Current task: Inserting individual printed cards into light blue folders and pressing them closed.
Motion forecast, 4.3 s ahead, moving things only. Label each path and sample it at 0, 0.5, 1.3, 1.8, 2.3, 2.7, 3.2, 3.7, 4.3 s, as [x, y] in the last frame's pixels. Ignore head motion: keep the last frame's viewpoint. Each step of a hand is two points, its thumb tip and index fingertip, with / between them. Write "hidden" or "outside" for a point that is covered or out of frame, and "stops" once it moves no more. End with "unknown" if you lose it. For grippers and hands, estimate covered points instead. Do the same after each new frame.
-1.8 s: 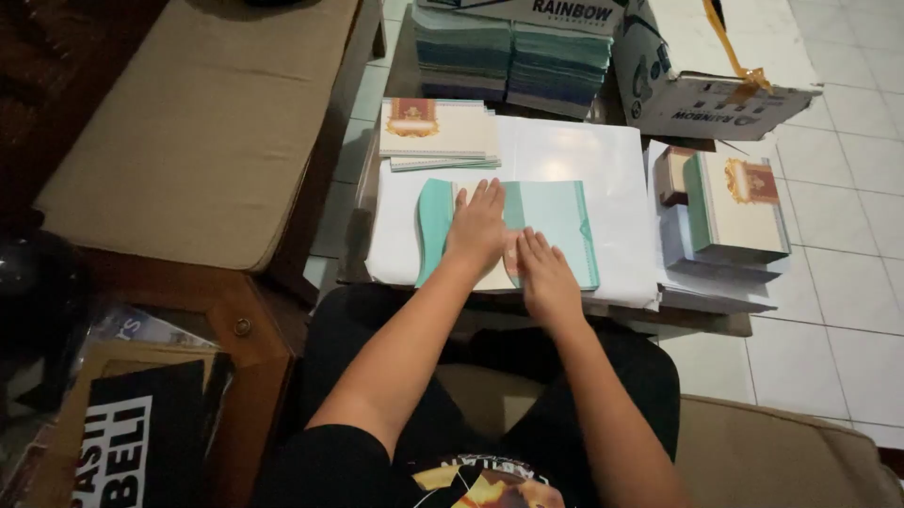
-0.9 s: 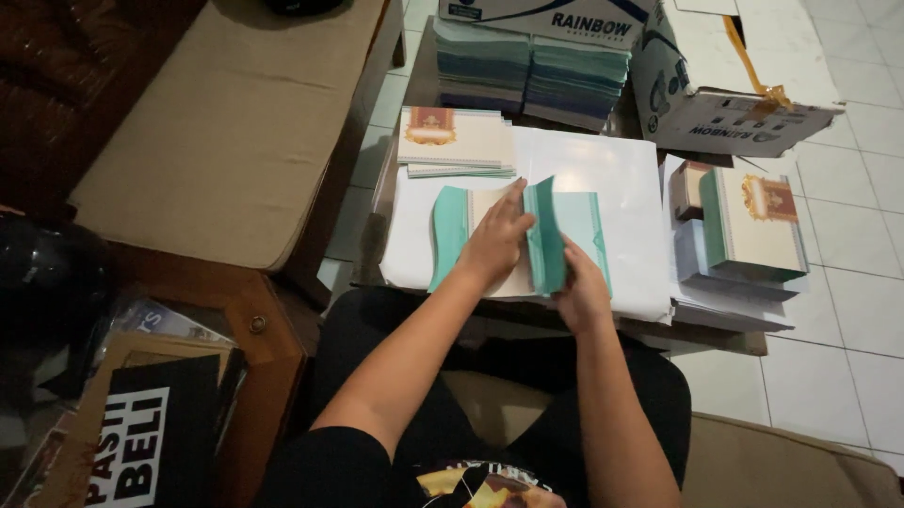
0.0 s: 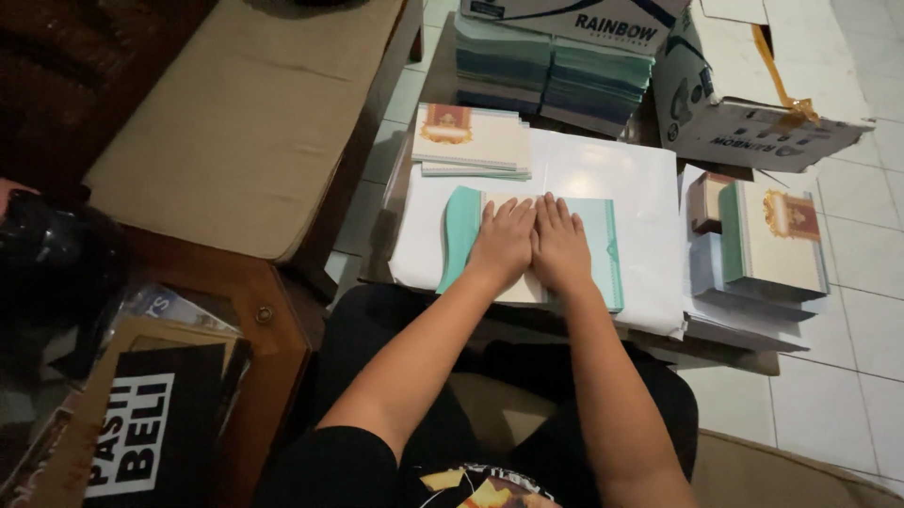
cream and teal folding card: [514, 248] [513, 247] [516, 247] [516, 243] [516, 225] [478, 131] [481, 142] stops
left hand: [528, 232]/[535, 213] [523, 233]/[550, 210] [526, 226]/[542, 195] [551, 322]/[556, 262] [494, 270]/[506, 258] [421, 119]/[418, 115] [441, 196]/[437, 187] [493, 382]/[503, 369] [514, 342]/[503, 336]
right hand: [531, 231]/[539, 202] [540, 302]/[545, 267] [538, 240]/[543, 210] [584, 235]/[579, 205] [583, 230]/[564, 218] [570, 228]/[563, 215] [560, 230]/[556, 218] [551, 238]/[558, 243] [559, 273]/[566, 272]

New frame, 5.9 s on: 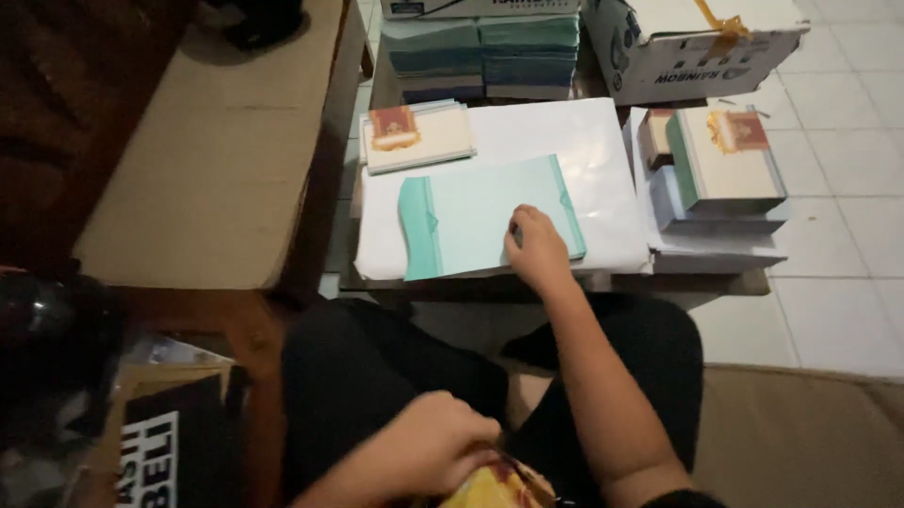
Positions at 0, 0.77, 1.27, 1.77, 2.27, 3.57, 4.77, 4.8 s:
cream and teal folding card: [486, 217] [486, 217] [486, 217] [486, 217] [489, 219] [473, 231] [464, 230] [463, 229]
left hand: [493, 459]/[477, 454] [451, 366]/[466, 351] [506, 184]/[522, 166] [501, 234]/[499, 204] [499, 235]/[489, 209] [480, 203]/[483, 177] [487, 208]/[493, 190] [491, 212]/[500, 196]
right hand: [511, 234]/[512, 234] [508, 246]/[512, 242] [508, 241]/[513, 239] [510, 240]/[516, 237] [548, 222]/[561, 199] [500, 211]/[484, 184] [513, 237]/[506, 204] [515, 234]/[510, 200]

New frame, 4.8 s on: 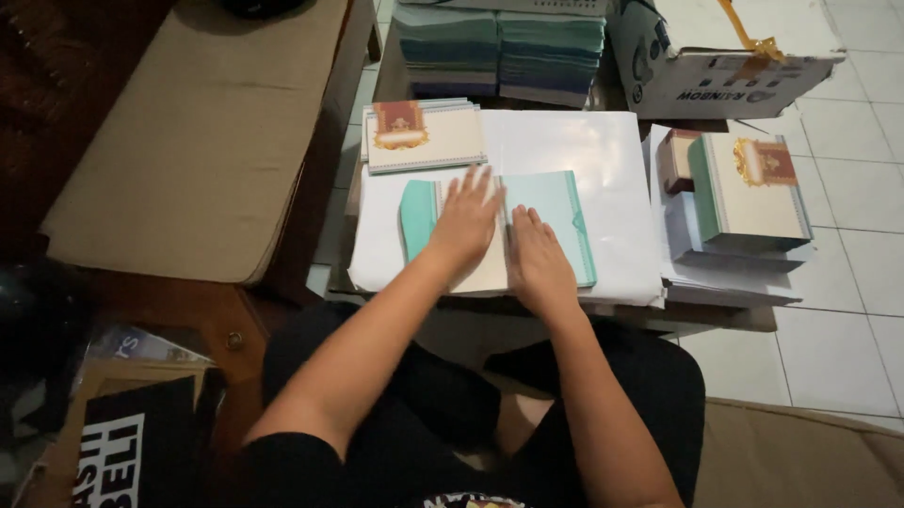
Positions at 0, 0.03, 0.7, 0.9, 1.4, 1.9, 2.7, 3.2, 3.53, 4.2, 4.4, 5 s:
cream and teal folding card: [466, 236] [466, 235] [449, 245] [461, 238] [470, 237] [475, 240] [478, 237] [476, 237] [479, 237] [488, 236] [488, 237] [476, 240]
left hand: [494, 215]/[501, 196] [498, 220]/[508, 203] [489, 291]/[500, 237] [490, 206]/[488, 194] [456, 208]/[439, 170] [494, 218]/[497, 190] [486, 217]/[485, 188] [474, 217]/[479, 188] [473, 215]/[483, 207] [498, 222]/[511, 214] [500, 219]/[501, 226] [495, 223]/[496, 201]
right hand: [519, 249]/[515, 212] [521, 246]/[519, 208] [568, 231]/[562, 205] [575, 228]/[561, 206] [520, 248]/[502, 240] [516, 257]/[501, 215] [510, 232]/[494, 193] [514, 278]/[509, 247] [520, 258]/[528, 219] [526, 250]/[528, 222] [535, 236]/[523, 217] [516, 253]/[507, 222]

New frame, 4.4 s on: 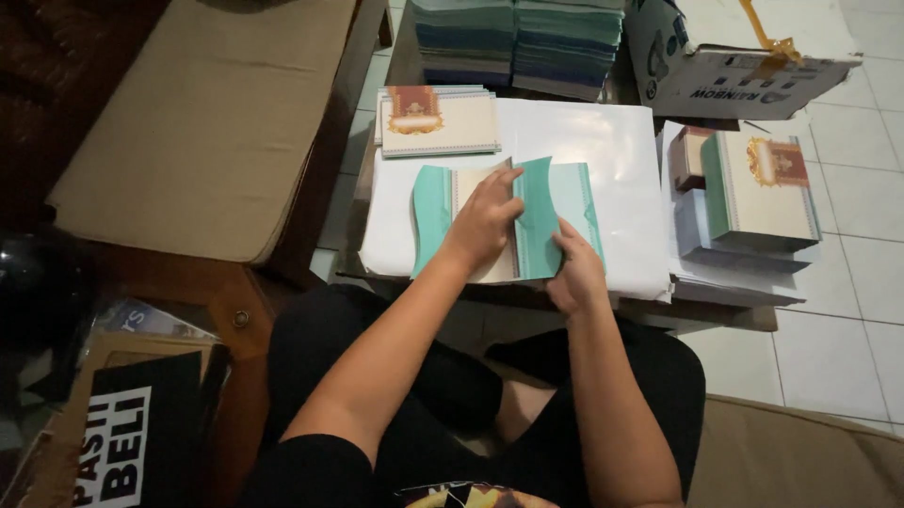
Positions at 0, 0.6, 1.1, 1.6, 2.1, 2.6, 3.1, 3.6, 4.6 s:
cream and teal folding card: [501, 222] [490, 225] [487, 225] [493, 225] [486, 221] [490, 208] [441, 88] [438, 116] [438, 116]
cream and teal folding card: [572, 200] [572, 200] [572, 200] [572, 200] [572, 200] [572, 200] [572, 200] [572, 200] [528, 220]
left hand: [514, 204]/[514, 211] [508, 208]/[509, 186] [505, 204]/[510, 185] [503, 202]/[507, 184] [516, 237]/[509, 203] [478, 260]/[486, 249] [390, 99]/[383, 97] [525, 207]/[526, 191] [521, 219]/[524, 201]
right hand: [549, 221]/[536, 203] [527, 239]/[520, 208] [532, 259]/[522, 223] [517, 194]/[513, 164] [525, 238]/[523, 206] [538, 225]/[531, 202] [526, 236]/[526, 211] [527, 236]/[529, 214] [546, 251]/[539, 219]

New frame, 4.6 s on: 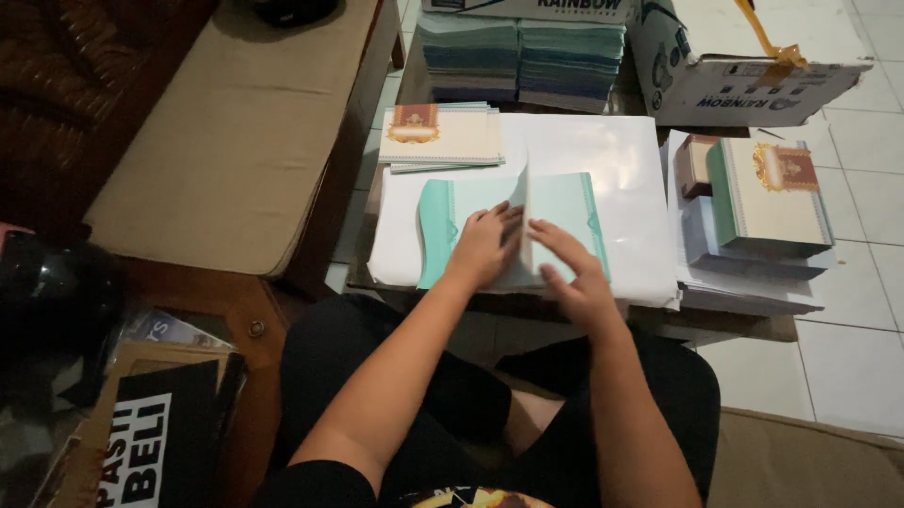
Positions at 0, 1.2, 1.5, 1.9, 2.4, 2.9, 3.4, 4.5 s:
cream and teal folding card: [508, 229] [483, 234] [479, 229] [474, 228] [468, 228] [477, 224] [473, 215] [467, 216]
left hand: [519, 231]/[523, 214] [519, 216]/[527, 192] [513, 216]/[520, 191] [510, 212]/[518, 184] [505, 210]/[512, 181] [508, 211]/[518, 187] [485, 403]/[461, 413] [490, 259]/[516, 211]
right hand: [540, 262]/[533, 231] [526, 265]/[513, 244] [532, 271]/[516, 241] [529, 268]/[517, 232] [524, 253]/[514, 221] [521, 219]/[509, 188] [520, 206]/[510, 175] [579, 217]/[577, 188]

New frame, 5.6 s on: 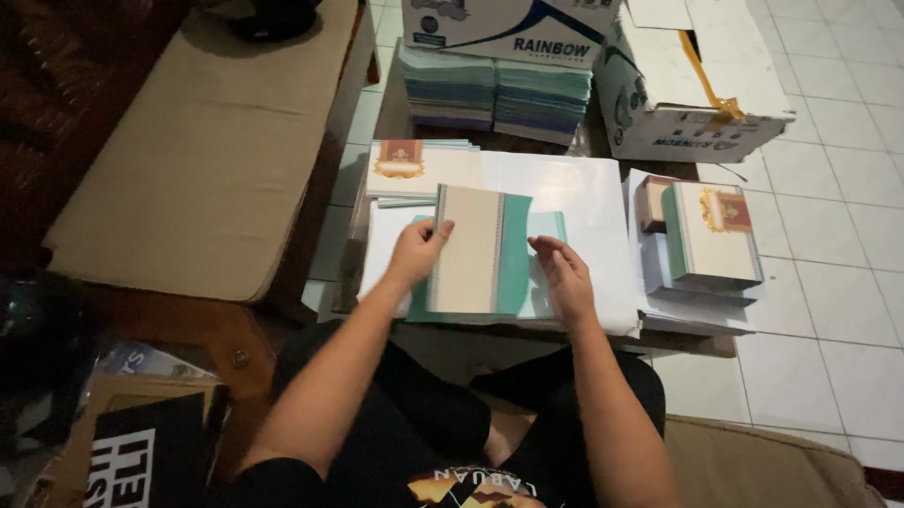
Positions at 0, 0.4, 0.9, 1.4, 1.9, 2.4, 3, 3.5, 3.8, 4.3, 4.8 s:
cream and teal folding card: [476, 251] [464, 265] [471, 267] [469, 267] [470, 269] [470, 265] [477, 264] [466, 268] stops
left hand: [454, 223]/[442, 248] [468, 252]/[464, 217] [487, 260]/[487, 230] [485, 261]/[483, 231] [483, 262]/[483, 232] [473, 263]/[479, 240] [483, 263]/[499, 255] [475, 263]/[488, 232] stops
right hand: [554, 252]/[541, 238] [505, 285]/[488, 270] [503, 262]/[485, 230] [505, 290]/[493, 259] [501, 267]/[484, 233] [483, 305]/[499, 269] [511, 276]/[512, 254] [494, 294]/[499, 267] [501, 293]/[495, 265] [497, 275]/[492, 246] [491, 247]/[488, 218]

